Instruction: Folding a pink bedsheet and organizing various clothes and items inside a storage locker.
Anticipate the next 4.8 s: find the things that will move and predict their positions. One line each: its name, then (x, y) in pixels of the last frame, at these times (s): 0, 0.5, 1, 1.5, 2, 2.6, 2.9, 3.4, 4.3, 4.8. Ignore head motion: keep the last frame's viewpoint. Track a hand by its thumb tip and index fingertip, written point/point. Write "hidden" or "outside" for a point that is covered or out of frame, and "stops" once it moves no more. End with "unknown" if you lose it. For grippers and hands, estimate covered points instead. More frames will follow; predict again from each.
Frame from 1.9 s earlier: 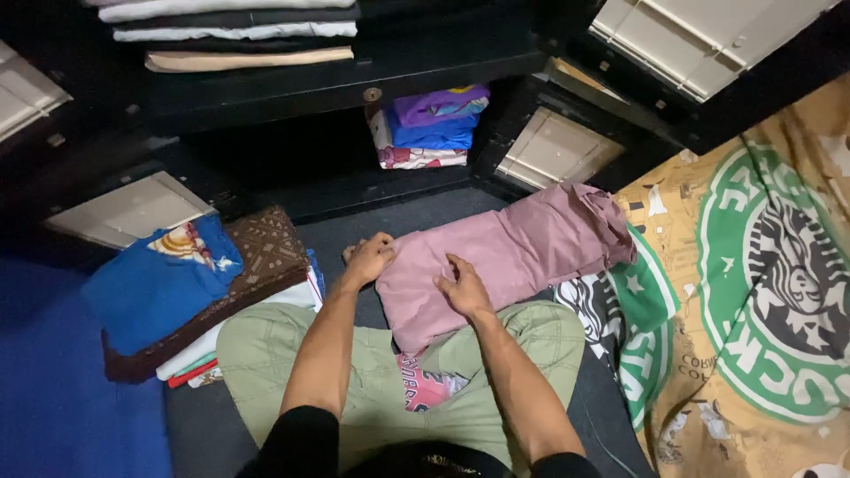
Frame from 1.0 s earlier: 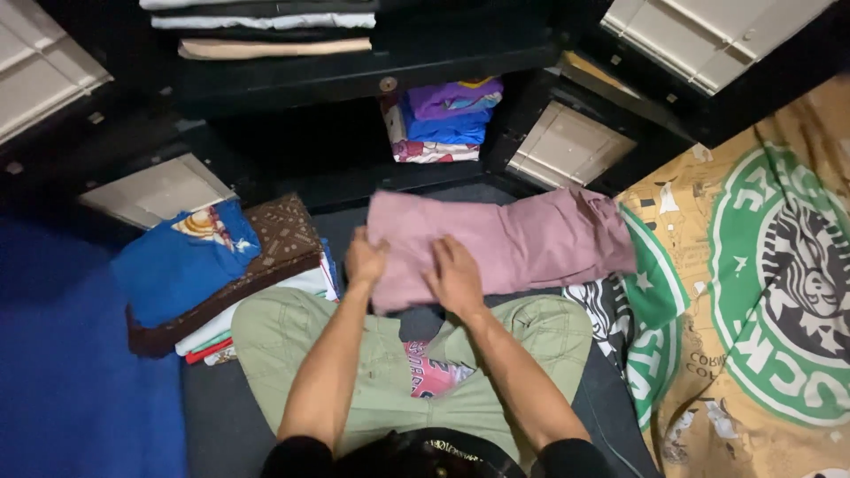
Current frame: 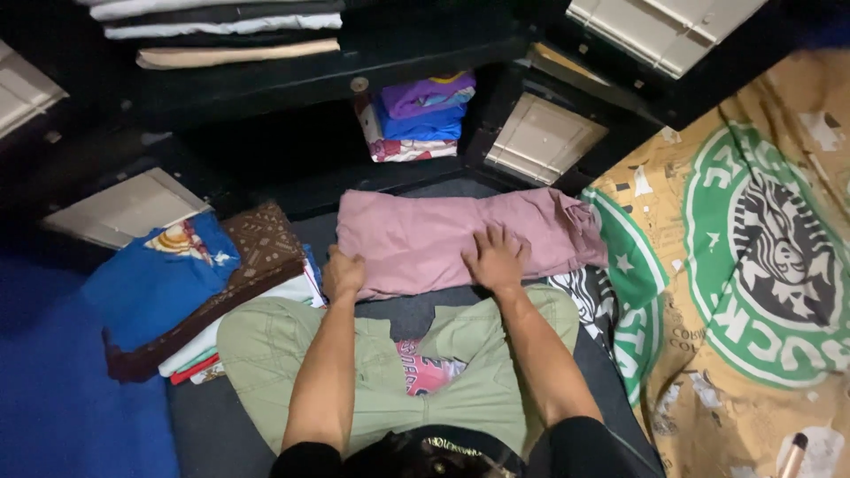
pink bedsheet: (467, 240) (441, 244) (439, 243) (434, 244) (431, 241) (434, 244) (434, 243) (426, 243) (389, 244) (387, 245)
left hand: (357, 257)/(339, 254) (335, 258)/(316, 245) (327, 254)/(309, 238) (329, 254)/(314, 238) (336, 252)/(313, 238) (328, 252)/(314, 239) (326, 254)/(311, 237) (453, 262)/(454, 236) (431, 258)/(402, 236) (335, 231)/(310, 216)
right hand: (465, 251)/(475, 231) (533, 233)/(571, 235) (549, 231)/(572, 232) (522, 229)/(537, 222) (522, 226)/(542, 234) (526, 233)/(552, 237) (520, 236)/(549, 236) (514, 233)/(531, 224) (445, 239)/(440, 226) (401, 258)/(408, 236)

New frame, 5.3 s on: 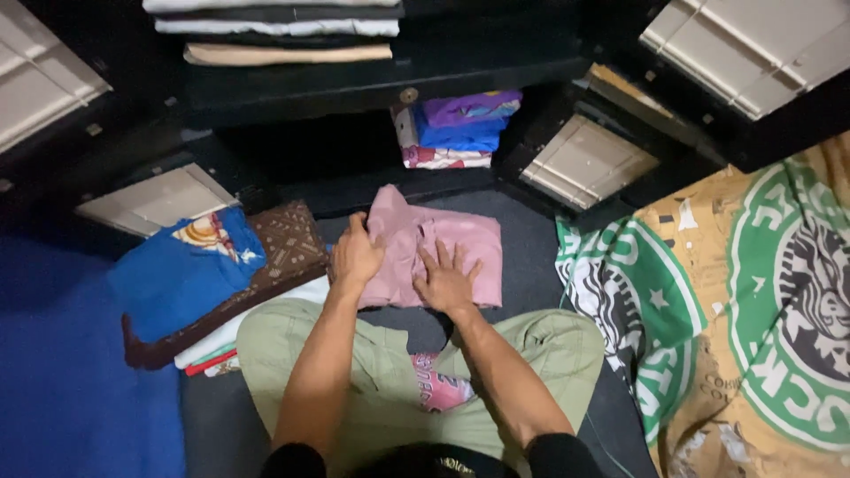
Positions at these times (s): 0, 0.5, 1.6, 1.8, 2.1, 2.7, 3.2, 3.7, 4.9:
pink bedsheet: (426, 255) (446, 262) (464, 249) (461, 252) (463, 256) (460, 267) (471, 289) (456, 261) (487, 256)
left hand: (379, 238)/(363, 218) (415, 243)/(402, 215) (477, 275)/(462, 243) (473, 281)/(458, 244) (438, 260)/(415, 242) (491, 307)/(458, 256) (382, 307)/(375, 257) (423, 300)/(412, 255) (439, 293)/(425, 261)
right hand: (416, 279)/(420, 250) (442, 267)/(439, 249) (483, 238)/(497, 209) (478, 229)/(487, 211) (491, 232)/(513, 236) (477, 269)/(483, 251) (558, 288)/(574, 256) (486, 272)/(497, 239) (581, 249)/(585, 245)

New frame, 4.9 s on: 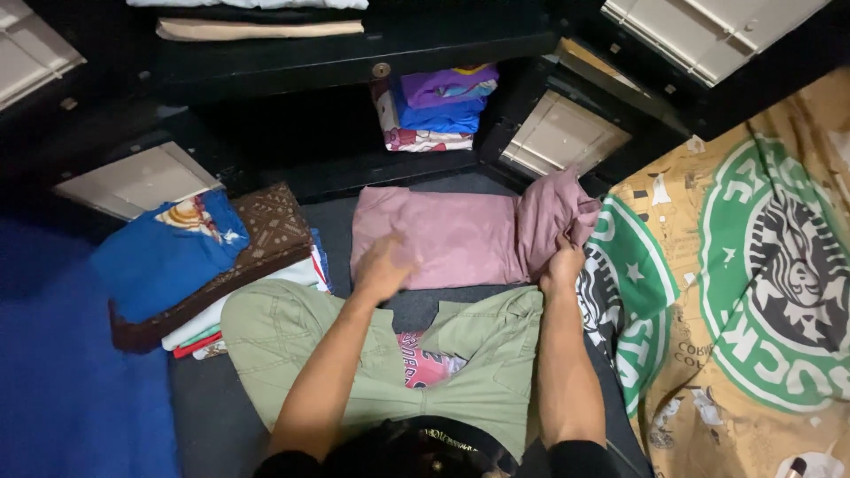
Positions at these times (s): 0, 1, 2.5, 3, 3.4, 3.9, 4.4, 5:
pink bedsheet: (469, 239) (449, 241) (502, 240) (457, 239) (409, 241) stops
left hand: (420, 274)/(406, 243) (335, 240)/(336, 233) (362, 250)/(367, 231) (359, 242)/(314, 238) (357, 223)/(339, 235) (356, 242)/(314, 228) (380, 245)/(358, 224) (389, 247)/(366, 227)
right hand: (558, 229)/(563, 225) (564, 232)/(573, 222) (622, 250)/(643, 233) (555, 231)/(570, 208) (381, 280)/(372, 259) (435, 257)/(447, 231) (435, 253)/(452, 231) (427, 239)/(444, 220)

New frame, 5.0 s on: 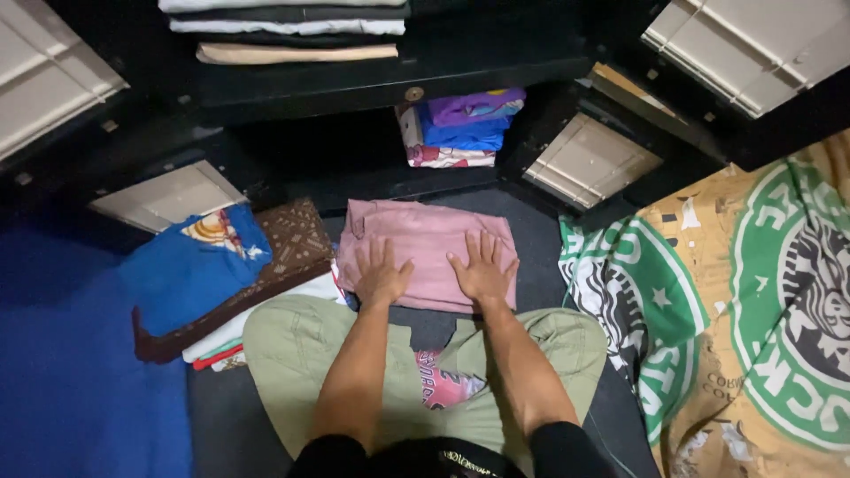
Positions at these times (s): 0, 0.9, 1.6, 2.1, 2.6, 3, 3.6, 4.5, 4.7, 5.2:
pink bedsheet: (428, 255) (430, 257) (436, 257) (469, 251) (530, 264) (491, 256) (432, 247) (430, 246) (425, 237) (418, 245)
left hand: (412, 261)/(388, 239) (396, 261)/(365, 246) (367, 243)/(359, 238) (383, 246)/(354, 243) (391, 261)/(377, 263) (372, 231)/(356, 222) (360, 234)/(345, 232) (354, 232)/(340, 229) (338, 229)/(323, 228) (326, 233)/(312, 233)
right hand: (451, 255)/(468, 235) (460, 270)/(473, 250) (407, 285)/(392, 259) (559, 248)/(566, 229) (684, 277)/(688, 276) (612, 255)/(626, 251) (439, 288)/(453, 253) (492, 273)/(489, 234) (533, 252)/(523, 214) (510, 282)/(492, 254)

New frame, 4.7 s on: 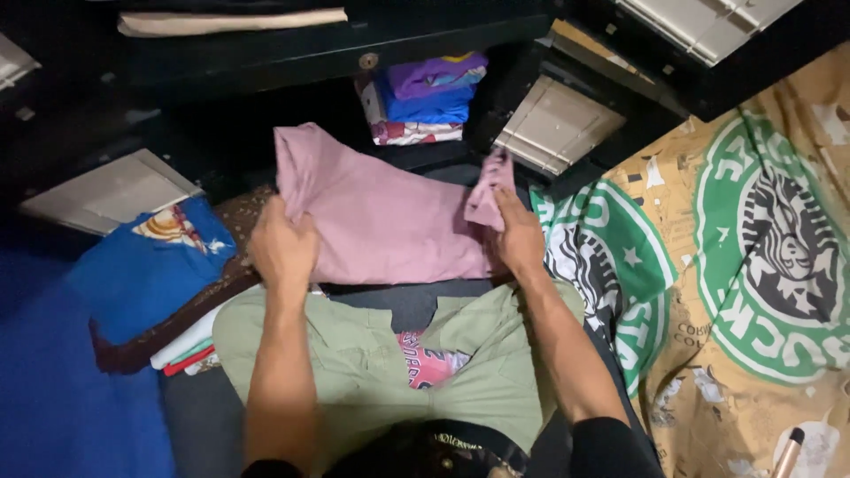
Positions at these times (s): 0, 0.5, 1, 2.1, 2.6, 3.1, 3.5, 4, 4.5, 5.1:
pink bedsheet: (394, 219) (389, 228) (388, 226) (406, 229) (409, 230) (410, 230) (436, 228) (465, 224) stops
left hand: (303, 218)/(287, 218) (291, 224)/(276, 225) (299, 223)/(283, 223) (360, 246)/(344, 219) (349, 242)/(325, 214) (352, 258)/(308, 226) (399, 274)/(383, 231) (381, 248)/(379, 233) (475, 249)/(471, 217) (458, 294)/(448, 248)
right hand: (506, 224)/(492, 187) (485, 257)/(465, 230) (478, 205)/(486, 190) (356, 202)/(354, 210) (349, 244)/(354, 245) (375, 229)/(392, 198) (377, 207)/(392, 205) (495, 212)/(498, 210) (476, 215)/(474, 194) (474, 210)/(493, 214)

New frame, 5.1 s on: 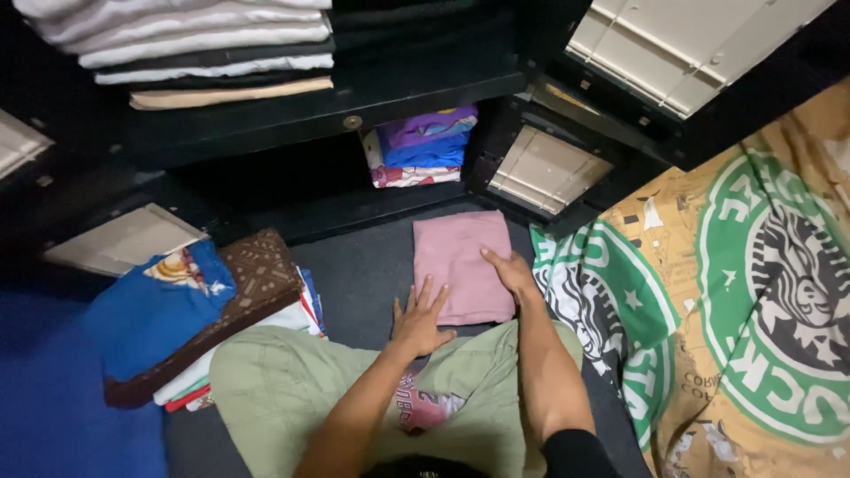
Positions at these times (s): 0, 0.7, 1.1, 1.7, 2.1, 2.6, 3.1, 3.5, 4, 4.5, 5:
pink bedsheet: (464, 267) (433, 338) (443, 325) (419, 306) (412, 309) (415, 343) (433, 366) (417, 332) (450, 323) (426, 334) (456, 323)
left hand: (455, 334)/(446, 287) (410, 265)/(400, 264) (395, 326)/(389, 306) (391, 277)/(395, 275) (382, 273)/(379, 266) (355, 327)/(343, 286) (373, 362)/(373, 275) (356, 294)/(359, 270) (324, 266)/(311, 262) (380, 302)/(379, 278) (376, 313)/(372, 262)
right hand: (472, 249)/(494, 252) (445, 325)/(440, 284) (480, 333)/(468, 296) (468, 320)/(455, 298) (463, 320)/(449, 300) (472, 332)/(451, 309) (467, 325)/(448, 297) (474, 296)/(472, 282) (498, 300)/(506, 282) (474, 301)/(478, 294) (504, 284)/(497, 293)

